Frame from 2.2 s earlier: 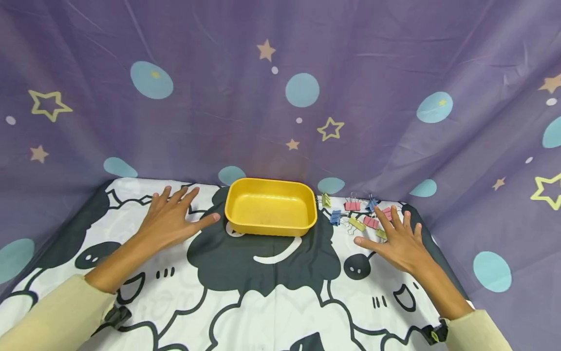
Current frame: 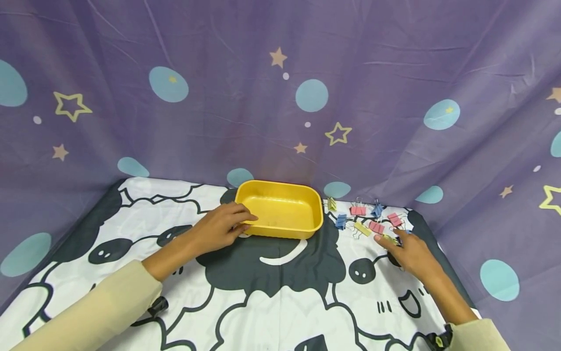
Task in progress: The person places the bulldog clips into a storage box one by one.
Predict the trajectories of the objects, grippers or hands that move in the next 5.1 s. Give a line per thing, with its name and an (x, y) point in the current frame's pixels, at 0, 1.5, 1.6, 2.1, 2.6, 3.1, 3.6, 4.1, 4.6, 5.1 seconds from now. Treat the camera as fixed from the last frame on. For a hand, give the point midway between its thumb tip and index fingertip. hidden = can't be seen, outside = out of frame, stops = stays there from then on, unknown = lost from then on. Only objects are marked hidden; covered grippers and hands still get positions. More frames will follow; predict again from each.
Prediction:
small yellow bulldog clip: hidden (404, 261) (404, 261) (405, 257) (404, 256) (401, 255) (398, 244) (395, 234) (379, 227) (369, 222)
right hand: (381, 233) (400, 259) (401, 259) (403, 254) (403, 253) (403, 250) (403, 242) (400, 233) (382, 224) (371, 220)

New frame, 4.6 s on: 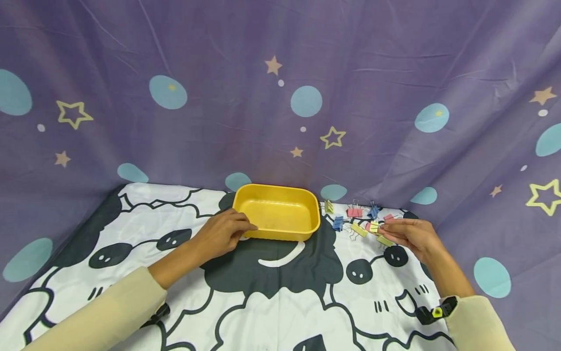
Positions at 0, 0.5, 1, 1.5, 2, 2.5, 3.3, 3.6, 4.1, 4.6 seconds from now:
small yellow bulldog clip: (374, 227) (364, 223) (355, 219) (343, 216) (327, 209) (313, 205) (297, 218) (294, 223) (295, 225) (302, 228)
right hand: (377, 224) (367, 221) (356, 216) (343, 211) (330, 205) (315, 200) (295, 208) (291, 214) stops

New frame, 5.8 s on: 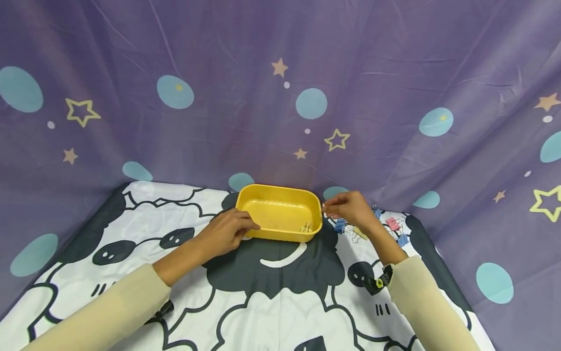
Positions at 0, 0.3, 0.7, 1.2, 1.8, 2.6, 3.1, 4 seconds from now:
right hand: (317, 208) (323, 207) (336, 209) (353, 219) (366, 232) (379, 239) (384, 241) (385, 246)

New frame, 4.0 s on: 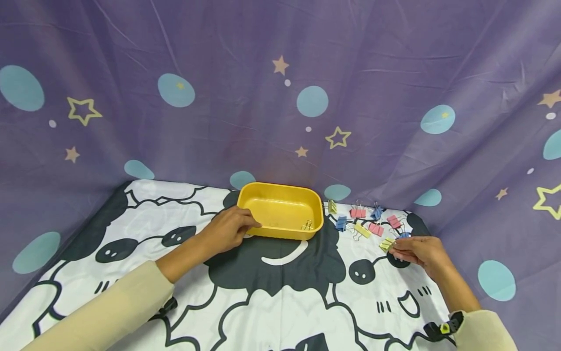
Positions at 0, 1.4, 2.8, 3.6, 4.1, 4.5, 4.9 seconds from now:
large yellow bulldog clip: (386, 245) (369, 234) (333, 207) (311, 206) (299, 213) (292, 221) (296, 225)
right hand: (387, 244) (373, 232) (336, 201) (313, 199) (298, 206) (291, 212) (290, 211)

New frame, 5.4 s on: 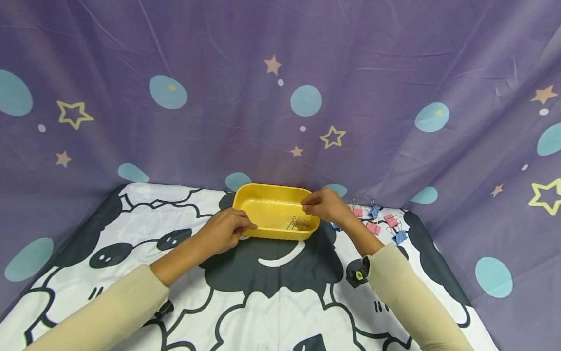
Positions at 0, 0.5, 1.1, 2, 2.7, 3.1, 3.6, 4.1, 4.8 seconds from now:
right hand: (297, 207) (319, 206) (340, 211) (367, 208) (385, 215) (387, 217) (392, 220) (389, 222) (390, 229)

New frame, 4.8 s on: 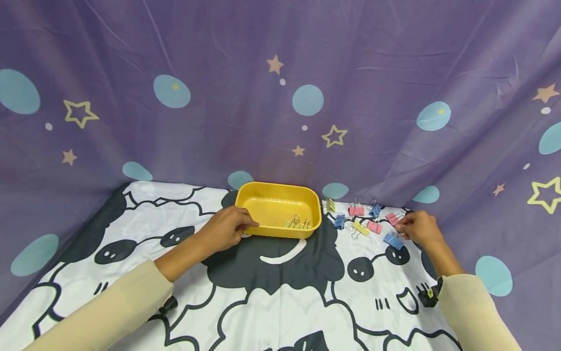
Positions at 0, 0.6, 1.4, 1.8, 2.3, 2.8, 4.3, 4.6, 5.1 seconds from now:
blue bulldog clip: (394, 241) (387, 241) (388, 224) (375, 216) (355, 211) (342, 208) (303, 201) (300, 204) (294, 214)
right hand: (391, 227) (390, 233) (395, 220) (383, 213) (362, 207) (348, 202) (309, 192) (303, 194) (299, 196)

